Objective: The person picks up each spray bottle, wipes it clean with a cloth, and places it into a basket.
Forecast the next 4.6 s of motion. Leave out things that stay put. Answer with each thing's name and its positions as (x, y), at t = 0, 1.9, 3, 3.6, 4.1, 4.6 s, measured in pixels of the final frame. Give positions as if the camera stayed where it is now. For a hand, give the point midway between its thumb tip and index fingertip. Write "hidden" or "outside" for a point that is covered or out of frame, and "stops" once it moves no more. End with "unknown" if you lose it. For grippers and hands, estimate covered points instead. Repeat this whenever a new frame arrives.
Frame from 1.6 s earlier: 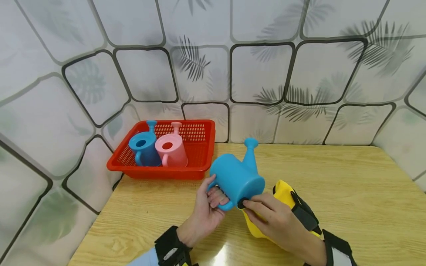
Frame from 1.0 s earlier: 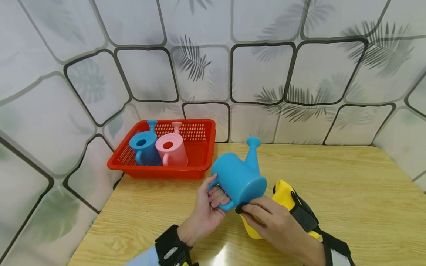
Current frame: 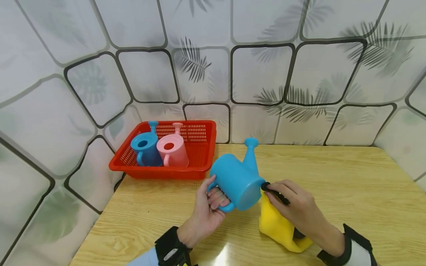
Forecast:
light blue watering can: (237, 181) (238, 179) (246, 188) (245, 186) (248, 192) (247, 192)
yellow and black cloth: (281, 222) hidden (285, 197) (288, 212) (294, 214) (291, 209)
left hand: (211, 186) (217, 184) (229, 192) (229, 191) (227, 195) (226, 196)

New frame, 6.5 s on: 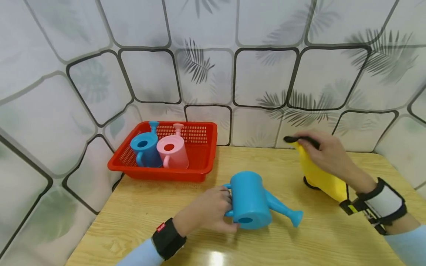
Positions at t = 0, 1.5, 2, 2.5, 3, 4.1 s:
light blue watering can: (250, 199) (249, 199) (248, 199) (251, 205) (255, 211) (249, 205)
yellow and black cloth: hidden (291, 193) (291, 193) (288, 189) (288, 207) (286, 190)
left hand: (230, 220) (230, 224) (230, 223) (232, 225) (234, 230) (231, 225)

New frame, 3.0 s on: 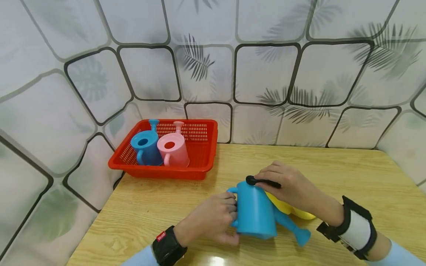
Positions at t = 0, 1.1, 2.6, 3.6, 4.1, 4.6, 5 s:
light blue watering can: (256, 209) (250, 203) (247, 202) (251, 207) stops
yellow and black cloth: (289, 205) (288, 188) (288, 191) (289, 208) (289, 207) (287, 200) (290, 197)
left hand: (235, 228) (232, 223) (228, 221) (231, 225) stops
right hand: (257, 185) (260, 207) (261, 215) (269, 186) (271, 190) (269, 199) (273, 216)

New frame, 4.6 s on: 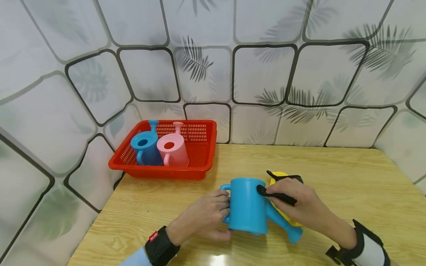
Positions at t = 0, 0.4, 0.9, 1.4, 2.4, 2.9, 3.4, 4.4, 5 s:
light blue watering can: (248, 205) (248, 205) (246, 205) (249, 207) (242, 207) (238, 204) (238, 205) (243, 214) (217, 172)
left hand: (229, 223) (229, 223) (229, 223) (230, 225) (224, 224) (221, 222) (222, 223) (225, 230) (206, 196)
right hand: (267, 197) (271, 214) (272, 222) (276, 198) (283, 215) (288, 223) (286, 225) (279, 209) (290, 208)

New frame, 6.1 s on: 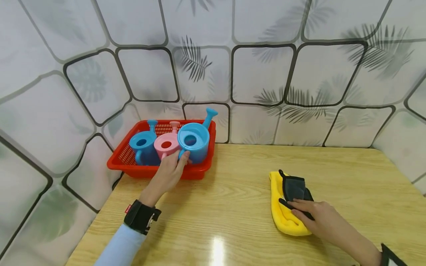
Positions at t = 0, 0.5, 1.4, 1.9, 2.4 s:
light blue watering can: (194, 142) (192, 145) (191, 147) (189, 155) (193, 151)
left hand: (190, 157) (188, 156) (185, 156) (179, 166) (186, 165)

